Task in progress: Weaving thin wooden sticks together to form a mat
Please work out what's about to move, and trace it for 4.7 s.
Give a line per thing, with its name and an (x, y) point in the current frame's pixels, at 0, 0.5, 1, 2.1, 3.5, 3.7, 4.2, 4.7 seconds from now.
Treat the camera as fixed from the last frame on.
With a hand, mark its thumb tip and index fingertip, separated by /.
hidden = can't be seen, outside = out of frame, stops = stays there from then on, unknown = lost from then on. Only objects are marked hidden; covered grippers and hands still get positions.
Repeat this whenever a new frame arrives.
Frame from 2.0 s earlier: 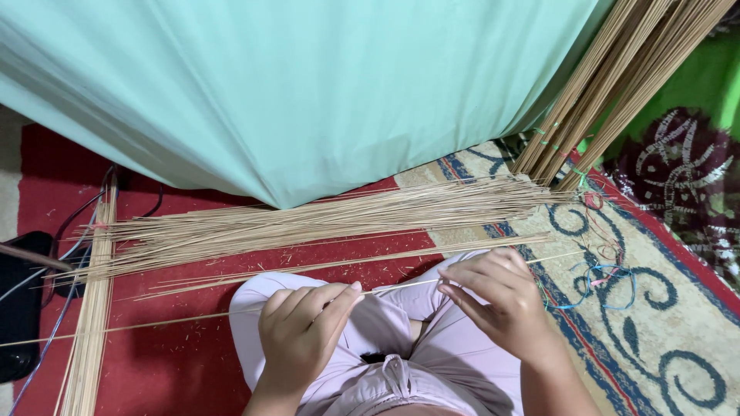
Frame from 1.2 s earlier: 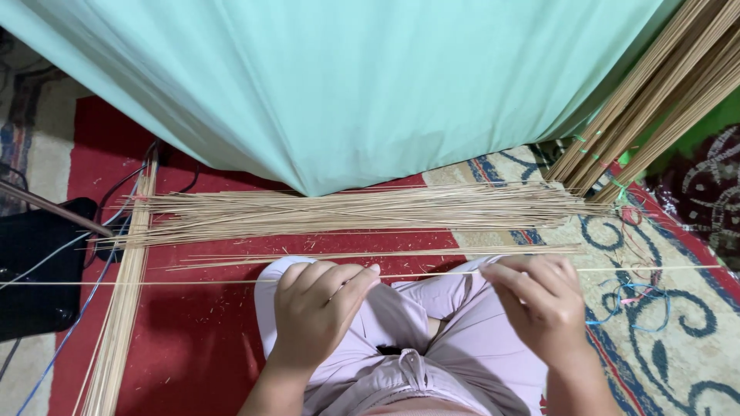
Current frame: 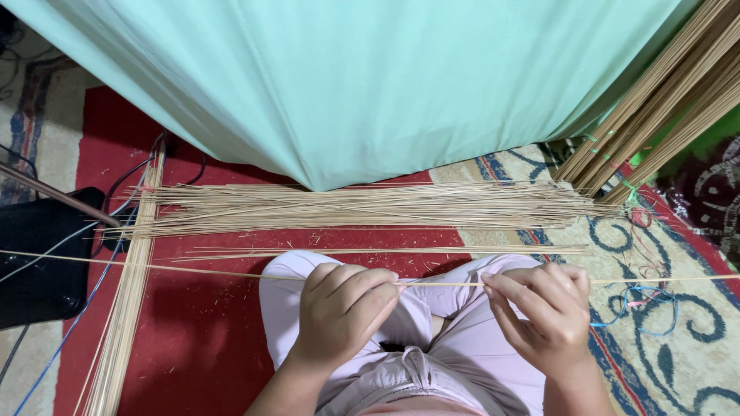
long thin wooden stick: (376, 283) (377, 282) (378, 280) (378, 279) (375, 279) (376, 279) (376, 277) (336, 256)
left hand: (392, 283)/(393, 293) (395, 282)/(394, 286) (392, 280)/(396, 284) (388, 276)/(390, 284) (382, 280)/(385, 286) (381, 281)/(385, 285) (380, 267)/(391, 270) (397, 263)/(390, 262)
right hand: (489, 286)/(486, 281) (490, 284)/(488, 281) (484, 279)/(482, 278) (486, 279)/(481, 275) (484, 277)/(480, 278) (482, 280)/(479, 278) (484, 280)/(481, 277) (452, 267)/(453, 264)

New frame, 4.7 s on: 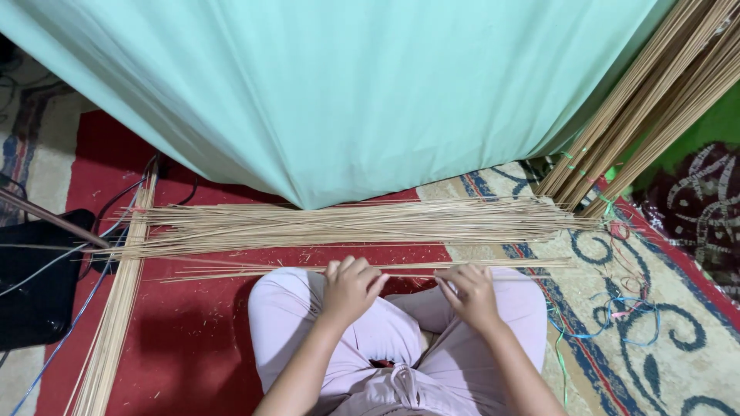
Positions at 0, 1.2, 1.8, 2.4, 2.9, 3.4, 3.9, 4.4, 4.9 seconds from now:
long thin wooden stick: (324, 270) (346, 286) (313, 266) (306, 269) (326, 264) (328, 281) (351, 300) (344, 303) (406, 297)
left hand: (384, 276)/(377, 275) (371, 293)/(371, 294) (354, 266)/(359, 261) (358, 266)/(362, 262) (373, 267)/(370, 263) (366, 292)/(371, 286) (375, 300)/(380, 302) (383, 303)/(387, 297) (425, 302)/(428, 297)
right hand: (437, 279)/(438, 276) (430, 291)/(430, 287) (422, 255)/(424, 259) (414, 277)/(422, 271) (400, 296)/(403, 300) (419, 285)/(417, 278) (535, 303)/(534, 300) (571, 277)/(577, 269) (456, 299)/(452, 295)

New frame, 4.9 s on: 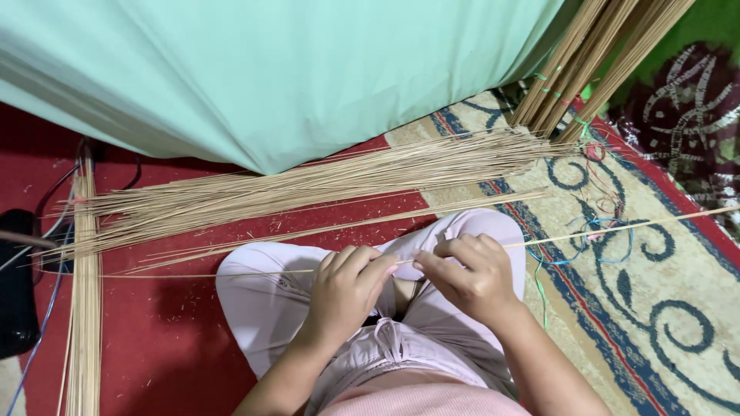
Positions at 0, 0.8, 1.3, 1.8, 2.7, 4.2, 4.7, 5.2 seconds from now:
long thin wooden stick: (370, 266) (351, 279) (344, 280) (344, 272) (323, 273) (303, 274) (274, 267) (293, 278)
left hand: (392, 267)/(395, 261) (401, 275)/(390, 274) (385, 284)/(384, 285) (308, 266)/(307, 272) (325, 275)/(331, 272) (305, 274)/(313, 271) (242, 278)/(263, 274) (336, 272)/(331, 274)
right hand: (423, 261)/(418, 257) (414, 281)/(418, 268) (415, 281)/(417, 268) (419, 269)/(423, 261) (441, 267)/(441, 261) (479, 258)/(485, 256) (530, 227)/(535, 223) (420, 261)/(415, 257)

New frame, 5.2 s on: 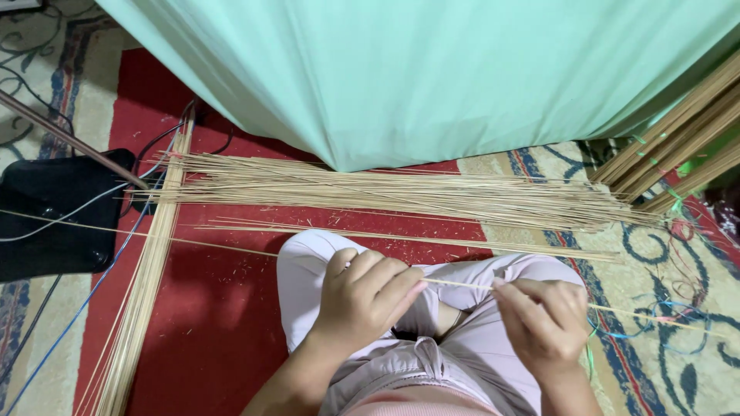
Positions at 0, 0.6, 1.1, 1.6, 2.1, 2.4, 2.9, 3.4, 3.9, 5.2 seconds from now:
long thin wooden stick: (376, 272) (392, 274) (368, 253) (337, 238) (365, 262) (369, 272) (365, 260) (350, 262) (324, 267) (267, 259)
left hand: (422, 277)/(416, 277) (432, 281)/(423, 281) (331, 253)/(335, 255) (212, 239)/(217, 233) (249, 247)/(248, 241) (364, 267)/(352, 263) (369, 264)/(366, 266) (390, 267)/(387, 260) (402, 274)/(392, 273) (390, 270)/(391, 267)
right hand: (499, 289)/(497, 283) (488, 295)/(493, 297) (551, 284)/(553, 283) (625, 296)/(626, 285) (580, 291)/(581, 286) (515, 286)/(518, 278) (497, 274)/(499, 268) (500, 279)/(501, 270) (480, 285)/(478, 269) (510, 282)/(498, 273)

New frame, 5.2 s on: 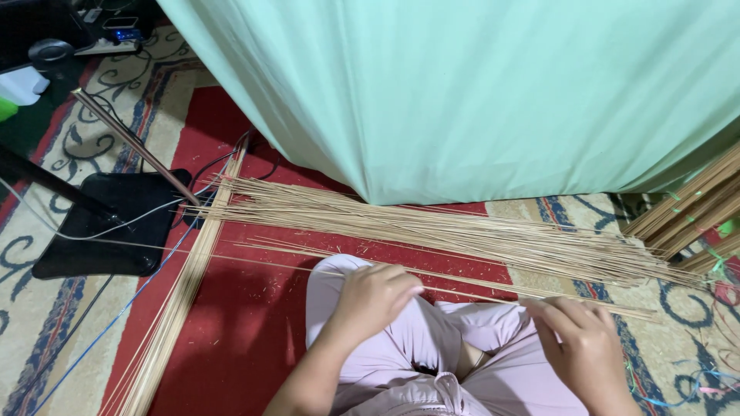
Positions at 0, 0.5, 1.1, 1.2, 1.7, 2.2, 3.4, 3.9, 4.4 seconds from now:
long thin wooden stick: (306, 269) (341, 267) (340, 267) (342, 267) (376, 279) (409, 284) (401, 292) (410, 296) (403, 291)
left hand: (418, 291)/(419, 288) (423, 281)/(422, 281) (386, 274)/(390, 272) (383, 276)/(387, 278) (448, 299)/(451, 296) (443, 296)/(447, 292) (466, 309)/(470, 304) (462, 307)/(467, 306) (455, 304)/(458, 306)
right hand: (536, 314)/(524, 304) (530, 307)/(522, 298) (559, 309)/(566, 303) (561, 308)/(568, 303) (508, 317)/(506, 312) (512, 315)/(510, 305) (504, 315)/(498, 314) (502, 318)/(498, 315) (496, 317)/(495, 313)

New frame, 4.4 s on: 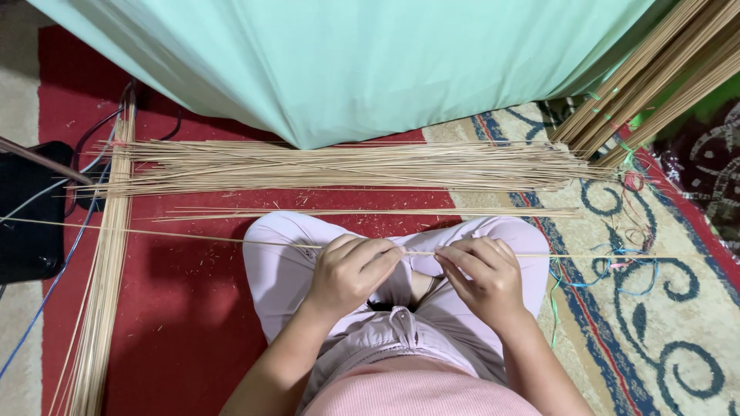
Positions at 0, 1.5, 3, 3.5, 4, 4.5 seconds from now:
long thin wooden stick: (341, 248) (361, 241) (351, 236) (365, 241) stops
left hand: (397, 251)/(400, 253) (395, 249)/(393, 241) (393, 242)/(398, 239) (392, 247)/(391, 244) (389, 244)/(390, 246) (386, 249)/(388, 235)

